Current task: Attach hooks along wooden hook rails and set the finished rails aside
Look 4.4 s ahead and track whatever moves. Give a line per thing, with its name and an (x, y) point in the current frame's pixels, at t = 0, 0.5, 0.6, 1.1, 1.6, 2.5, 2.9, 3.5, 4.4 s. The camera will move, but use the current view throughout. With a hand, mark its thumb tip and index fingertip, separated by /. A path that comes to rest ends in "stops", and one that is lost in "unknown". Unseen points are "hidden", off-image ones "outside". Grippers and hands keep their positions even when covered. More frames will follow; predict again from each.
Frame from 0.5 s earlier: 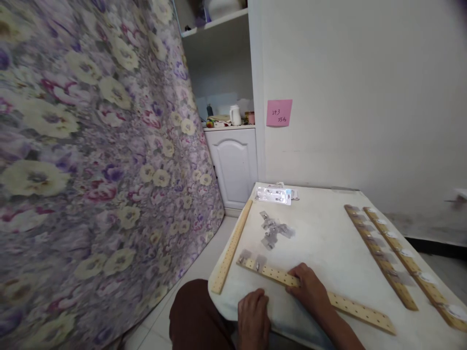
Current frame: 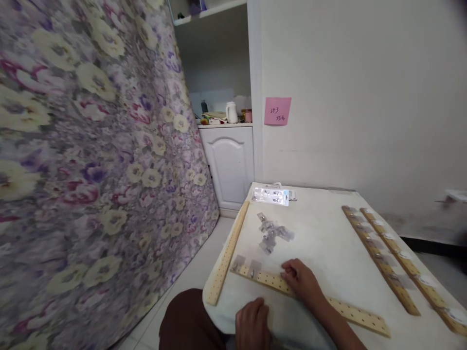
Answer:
clear adhesive metal hook: (267, 246) (269, 249) (270, 254) (286, 288) (291, 300) (274, 279) stops
right hand: (285, 274)/(283, 270) (273, 256)/(273, 258) (276, 260)/(277, 263) (291, 301)/(294, 304) (298, 292)/(295, 287) (279, 270)/(279, 271) (274, 270)/(276, 272) stops

